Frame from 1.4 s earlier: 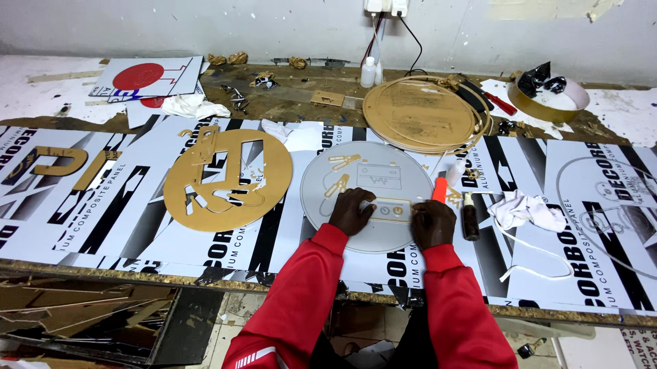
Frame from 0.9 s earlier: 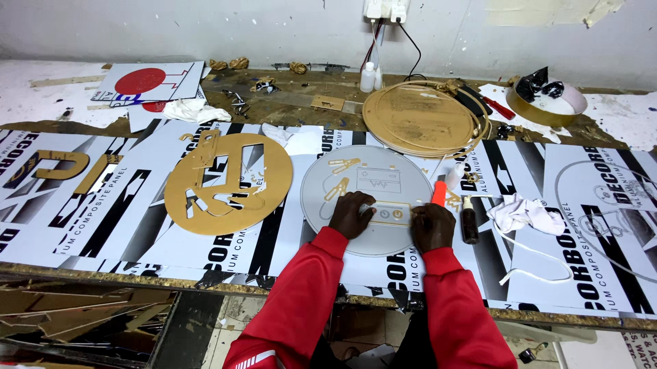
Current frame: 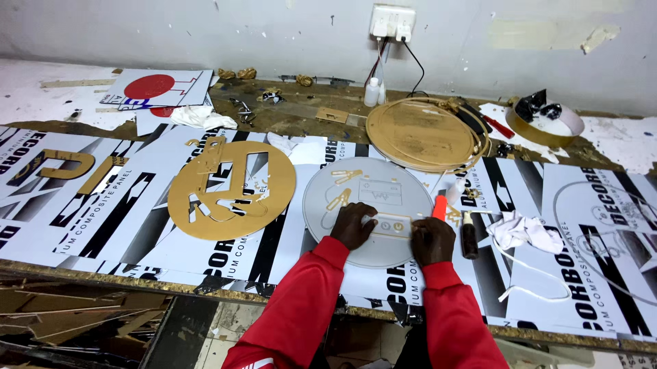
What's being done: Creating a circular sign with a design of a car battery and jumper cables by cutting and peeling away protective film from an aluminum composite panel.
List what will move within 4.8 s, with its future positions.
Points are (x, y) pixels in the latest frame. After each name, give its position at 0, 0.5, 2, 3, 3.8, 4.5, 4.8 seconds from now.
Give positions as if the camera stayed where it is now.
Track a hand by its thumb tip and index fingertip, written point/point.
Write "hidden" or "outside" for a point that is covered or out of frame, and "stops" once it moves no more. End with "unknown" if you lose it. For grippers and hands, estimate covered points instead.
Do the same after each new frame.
left hand: (373, 223)/(374, 214) (374, 223)/(376, 211) (373, 226)/(375, 215) (376, 227)/(376, 217) (383, 233)/(383, 218) (365, 233)/(364, 213) (369, 231)/(362, 209)
right hand: (415, 228)/(415, 225) (415, 227)/(414, 223) (411, 228)/(411, 225) (406, 234)/(400, 225) (397, 229)/(396, 222) (401, 229)/(403, 222) (401, 230)/(403, 223)

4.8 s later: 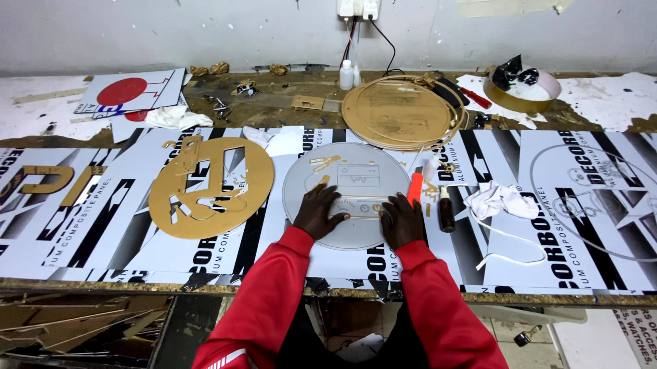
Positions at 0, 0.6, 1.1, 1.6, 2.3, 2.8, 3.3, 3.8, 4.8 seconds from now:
left hand: (348, 216)/(340, 195) (322, 200)/(304, 187) (328, 203)/(326, 191) (339, 208)/(329, 195) (338, 217)/(333, 203) (324, 225)/(322, 209) (247, 207)/(241, 193) (246, 204)/(241, 194) (251, 202)/(250, 192)
right hand: (381, 212)/(383, 205) (395, 215)/(407, 203) (394, 216)/(400, 207) (393, 216)/(399, 207) (392, 221)/(393, 215) (326, 230)/(323, 222) (259, 211)/(269, 202) (260, 195)/(258, 194) (249, 196)/(257, 195)

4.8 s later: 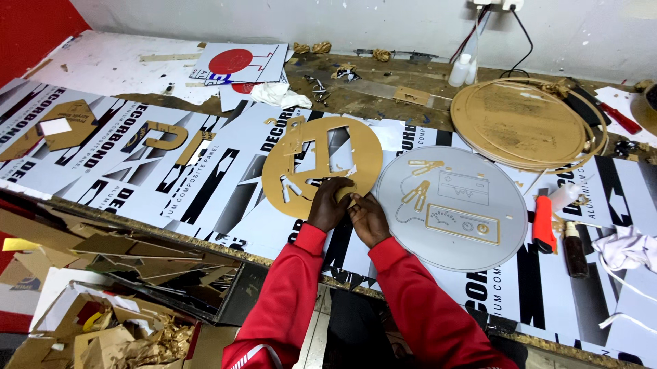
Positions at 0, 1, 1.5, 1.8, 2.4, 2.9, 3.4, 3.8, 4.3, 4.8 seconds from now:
left hand: (351, 196)/(352, 186) (356, 201)/(364, 179) (350, 197)/(360, 179) (347, 191)/(356, 165) (346, 176)/(354, 158) (350, 171)/(363, 162) (348, 176)/(359, 163) (349, 172)/(360, 155) (371, 187)/(383, 179) (404, 226)/(410, 208)
right hand: (353, 191)/(361, 191) (353, 197)/(359, 181) (358, 196)/(361, 186) (358, 190)/(359, 180) (358, 189)/(357, 178) (360, 189)/(358, 179) (359, 190)/(358, 180) (358, 190)/(357, 179) (381, 206)/(389, 193) (422, 223)/(421, 213)

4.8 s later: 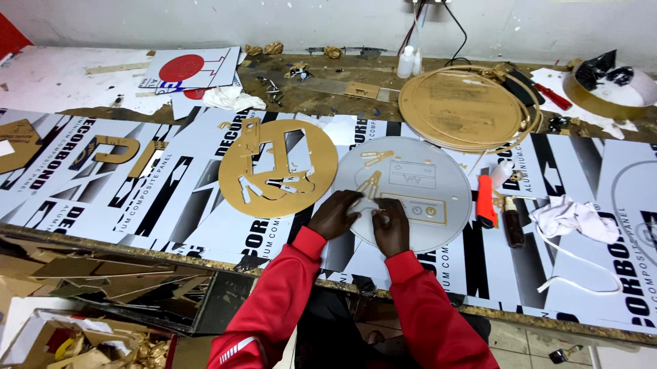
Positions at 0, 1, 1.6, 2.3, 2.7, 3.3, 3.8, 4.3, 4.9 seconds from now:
left hand: (358, 213)/(363, 196) (344, 214)/(353, 202) (347, 202)/(357, 184) (352, 215)/(354, 197) stops
right hand: (376, 209)/(373, 199) (360, 220)/(363, 216) (365, 216)/(367, 208) (374, 213)/(375, 214) (376, 208)/(375, 208) (377, 210)/(376, 209) (377, 208)/(376, 208) (378, 207)/(377, 206) (383, 204)/(380, 201)

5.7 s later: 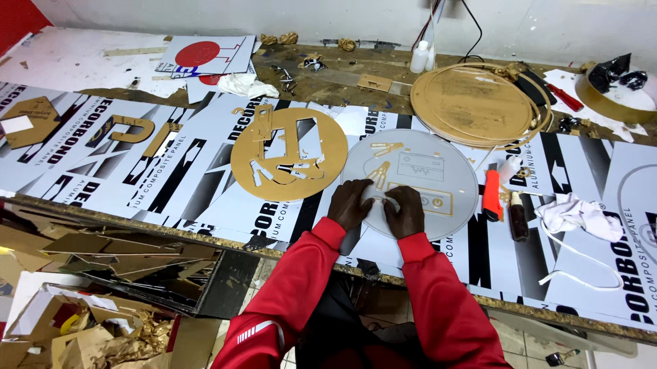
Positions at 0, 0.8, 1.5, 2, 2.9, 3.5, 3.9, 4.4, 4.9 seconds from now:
orange utility knife: (492, 191) (492, 191) (487, 181) (430, 177) (408, 190) (408, 197) (407, 193) (400, 188) hidden
thin gold strip: (378, 198) (401, 193) (387, 179) (386, 178) (384, 178) (388, 184) stops
left hand: (371, 201)/(372, 182) (394, 194)/(399, 190) (383, 180)/(389, 174) (381, 180)/(387, 176) (380, 181)/(386, 177) (386, 183)/(391, 180) stops
right hand: (386, 199)/(386, 195) (403, 200)/(408, 187) (481, 191)/(483, 179) (434, 184)/(438, 161) (408, 198)/(403, 181) (403, 191)/(402, 176) (401, 181)/(396, 177) (399, 180)/(399, 183) (392, 176)/(400, 186)

